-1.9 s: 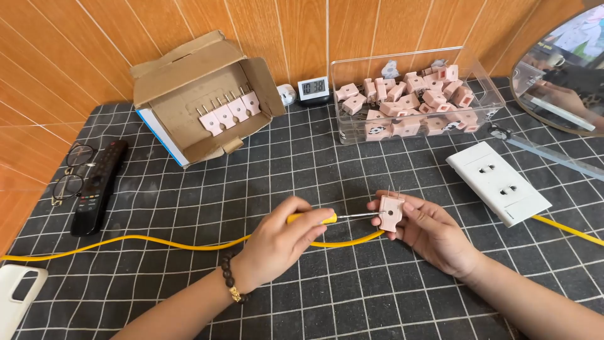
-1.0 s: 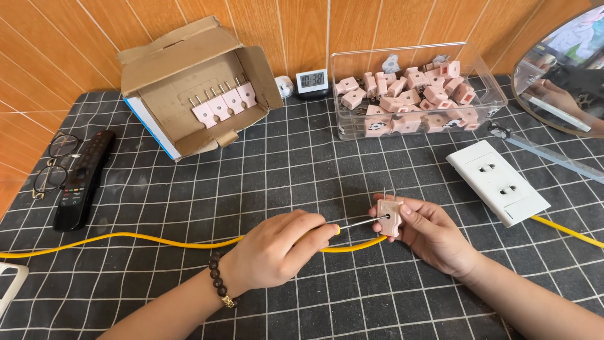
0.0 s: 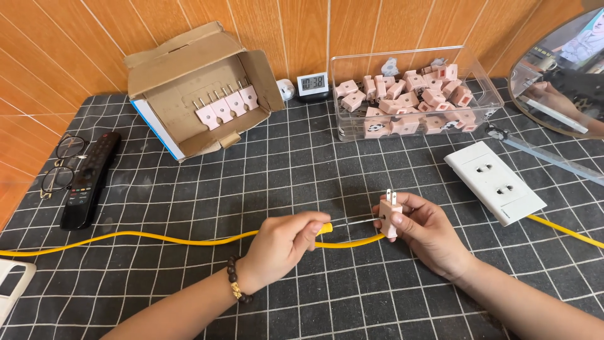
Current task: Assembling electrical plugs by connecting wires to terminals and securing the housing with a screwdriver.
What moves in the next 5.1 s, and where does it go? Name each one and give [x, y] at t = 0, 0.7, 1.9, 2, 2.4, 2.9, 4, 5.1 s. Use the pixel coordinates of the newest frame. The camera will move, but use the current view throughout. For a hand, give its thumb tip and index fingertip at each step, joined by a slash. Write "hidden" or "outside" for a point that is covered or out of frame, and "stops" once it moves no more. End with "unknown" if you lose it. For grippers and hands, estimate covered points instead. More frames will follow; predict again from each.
yellow and blue screwdriver: [326, 228] [323, 227] [324, 223] [325, 222] [325, 225] [323, 227] [331, 261] [323, 270]
left hand: [315, 227]/[327, 220] [313, 225]/[324, 219] [319, 230]/[331, 216] [319, 228]/[329, 215] [316, 228]/[327, 218] [317, 229]/[322, 219] [343, 254]/[338, 238] [340, 249]/[332, 246]
right hand: [395, 218]/[383, 201] [389, 223]/[384, 207] [390, 217]/[384, 206] [390, 217]/[384, 207] [389, 218]/[381, 207] [387, 221]/[385, 207] [394, 205]/[374, 206] [392, 208]/[393, 193]

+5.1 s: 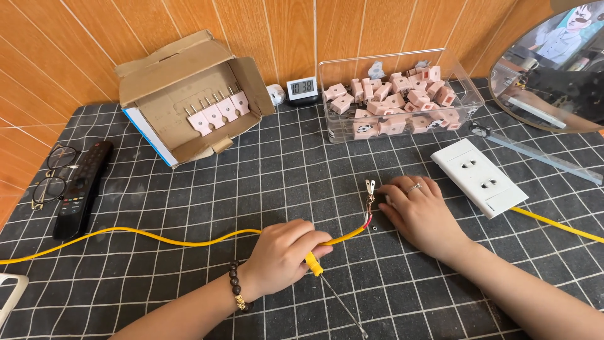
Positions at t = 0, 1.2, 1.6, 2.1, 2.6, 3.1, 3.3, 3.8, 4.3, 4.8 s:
yellow and blue screwdriver: [316, 268] [314, 220] [311, 221] [317, 222] [317, 226] [322, 258] [321, 259] [322, 267] [317, 227] [314, 222]
metal plug prong: [368, 192] [372, 202] [373, 208] [374, 205] [372, 208] [371, 206] [372, 206] [353, 208] stops
metal plug prong: [373, 192] [383, 204] [384, 206] [385, 207] [382, 211] [383, 206] [384, 206] [378, 211] stops
left hand: [332, 247]/[325, 244] [314, 223]/[320, 210] [306, 220]/[323, 213] [317, 233]/[323, 211] [311, 227]/[318, 214] [331, 255]/[323, 247] [325, 254]/[322, 249] [335, 257]/[320, 254] [319, 233]/[318, 221] [309, 226]/[321, 216]
right hand: [382, 206]/[382, 192] [391, 209]/[385, 202] [388, 213]/[381, 203] [385, 215]/[378, 207] [383, 219]/[376, 210] [387, 213]/[382, 206] [388, 209]/[381, 208] [385, 211]/[371, 201] [388, 213]/[379, 203] [386, 216]/[378, 209]

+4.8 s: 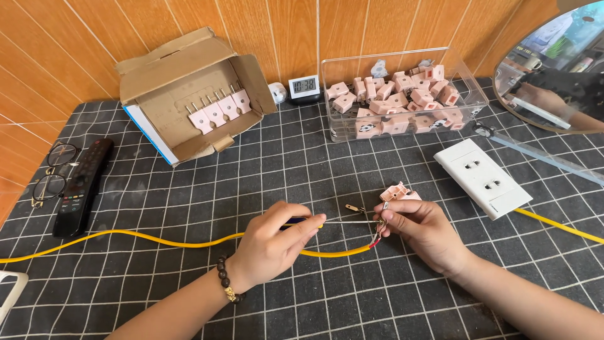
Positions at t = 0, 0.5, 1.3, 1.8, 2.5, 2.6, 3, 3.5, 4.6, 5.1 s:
yellow and blue screwdriver: [316, 223] [322, 226] [324, 247] [323, 260] [336, 306] [334, 305] [331, 301] [312, 235] [330, 285] [331, 283]
yellow cable with stripped wires: [195, 246] [196, 244] [193, 244] [193, 246] [183, 243] [185, 243] [185, 243] [172, 241] [182, 241] [182, 241]
pink plug base half: [411, 196] [411, 196] [411, 196] [411, 196] [411, 196] [411, 196] [407, 203] [398, 208] [365, 269] [366, 273]
metal plug prong: [383, 213] [388, 212] [389, 207] [397, 200] [361, 285] [359, 289] [354, 289] [318, 220] [358, 271] [357, 269]
left hand: [311, 227]/[323, 217] [315, 234]/[329, 217] [340, 264]/[323, 238] [330, 245]/[318, 244] [349, 282]/[364, 272] [344, 281]/[357, 274] [335, 271]/[344, 280] [304, 228]/[311, 219] [345, 270]/[351, 268] [340, 266]/[349, 268]
right hand: [388, 217]/[380, 209] [390, 217]/[382, 208] [394, 212]/[387, 202] [401, 202]/[395, 205] [361, 281]/[352, 282] [359, 284]/[348, 283] [402, 229]/[386, 196] [401, 221]/[395, 196] [352, 283]/[356, 295] [350, 283]/[359, 300]

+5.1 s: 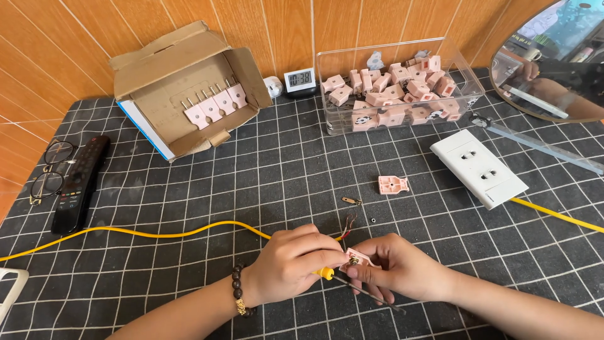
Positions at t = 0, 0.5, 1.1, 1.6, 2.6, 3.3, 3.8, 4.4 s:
yellow and blue screwdriver: [327, 273] [328, 273] [312, 208] [322, 227] [326, 228] [331, 228] [310, 202] [285, 219]
pink plug base half: [359, 261] [355, 264] [386, 202] [387, 208] [385, 212] [387, 212] [391, 195] [388, 198]
metal plug prong: [352, 259] [349, 256] [380, 192] [373, 198] [373, 202] [373, 201] [391, 182] [389, 184]
left hand: [335, 256]/[344, 257] [334, 254]/[345, 253] [313, 219]/[309, 210] [320, 235]/[319, 222] [324, 238]/[323, 223] [326, 240]/[328, 226] [307, 211]/[313, 197] [311, 209]/[318, 203]
right hand: [345, 273]/[355, 289] [347, 268]/[357, 290] [378, 204]/[369, 207] [377, 213]/[367, 202] [377, 217]/[391, 228] [378, 216]/[389, 226] [389, 188]/[373, 196] [388, 188]/[370, 204]

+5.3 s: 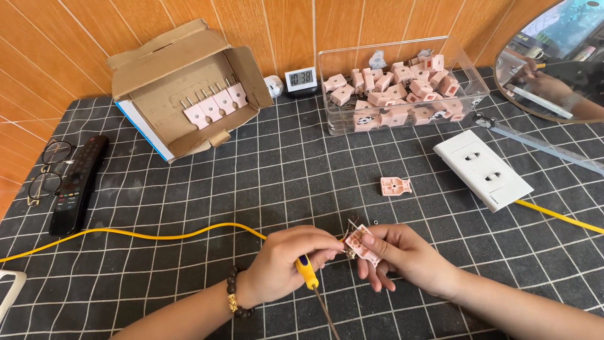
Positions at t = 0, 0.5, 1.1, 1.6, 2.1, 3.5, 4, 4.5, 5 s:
yellow and blue screwdriver: [311, 280] [320, 291] [320, 288] [310, 208] [315, 215] [327, 230] [324, 230] [329, 234] [322, 225]
pink plug base half: [363, 245] [360, 263] [361, 266] [386, 208] [387, 209] [387, 211] [386, 211] [386, 211] [394, 201]
metal plug prong: [348, 253] [349, 259] [351, 264] [380, 199] [380, 199] [373, 199] [373, 199] [372, 200] [379, 195]
metal plug prong: [356, 229] [353, 249] [355, 254] [388, 196] [389, 197] [380, 198] [380, 198] [379, 199] [388, 193]
left hand: [334, 257]/[342, 246] [331, 256]/[346, 255] [318, 262]/[341, 255] [304, 212]/[317, 201] [312, 225]/[313, 217] [329, 243]/[330, 219] [323, 237]/[321, 226] [328, 245]/[322, 252] [319, 233]/[329, 220]
right hand: [363, 239]/[354, 260] [355, 263]/[356, 284] [355, 267]/[351, 282] [384, 207]/[368, 210] [385, 209]/[371, 213] [378, 217]/[381, 235] [379, 218]/[381, 237] [379, 217]/[381, 238] [388, 211]/[386, 230]

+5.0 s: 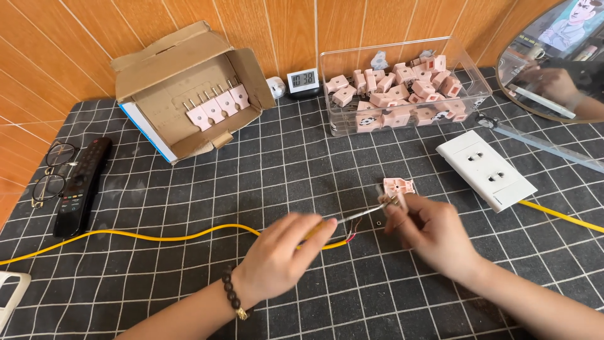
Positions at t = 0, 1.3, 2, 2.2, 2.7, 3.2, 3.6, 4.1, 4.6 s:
yellow and blue screwdriver: [326, 226] [304, 211] [304, 211] [301, 191] stops
yellow cable with stripped wires: [176, 238] [176, 238] [176, 238] [163, 232] [172, 235] stops
pink plug cover half: [398, 185] [357, 235] [346, 267] [326, 211] [352, 247] [364, 241] [386, 201] [385, 219] [371, 226]
pink plug base half: [397, 201] [377, 234] [392, 207] [387, 210] [363, 245] [373, 243] [393, 202] [393, 216] [378, 221]
metal plug prong: [382, 195] [365, 215] [388, 196] [383, 197] [350, 222] hidden hidden hidden hidden
metal plug prong: [391, 194] [373, 213] [398, 196] [394, 198] [360, 222] hidden hidden hidden hidden
small metal nut: [378, 223] [378, 223] [378, 223] [378, 223] [378, 223] [378, 223] [378, 223] [378, 223] [357, 252]
small dark screw: hidden [400, 180] [400, 180] [400, 180] [400, 180] [400, 180] [386, 179] hidden hidden
left hand: [322, 234]/[332, 221] [348, 262]/[355, 245] [343, 287]/[352, 254] [328, 232]/[328, 198] [354, 262]/[356, 233] [361, 284]/[364, 238] [330, 237]/[331, 214] [342, 257]/[342, 244] [343, 256]/[335, 260]
right hand: [391, 211]/[389, 231] [377, 228]/[356, 244] [391, 205]/[377, 201] [388, 210]/[373, 205] [374, 243]/[346, 236] [364, 254]/[348, 234] [385, 209]/[383, 195] [388, 221]/[368, 212] [368, 228]/[357, 230]

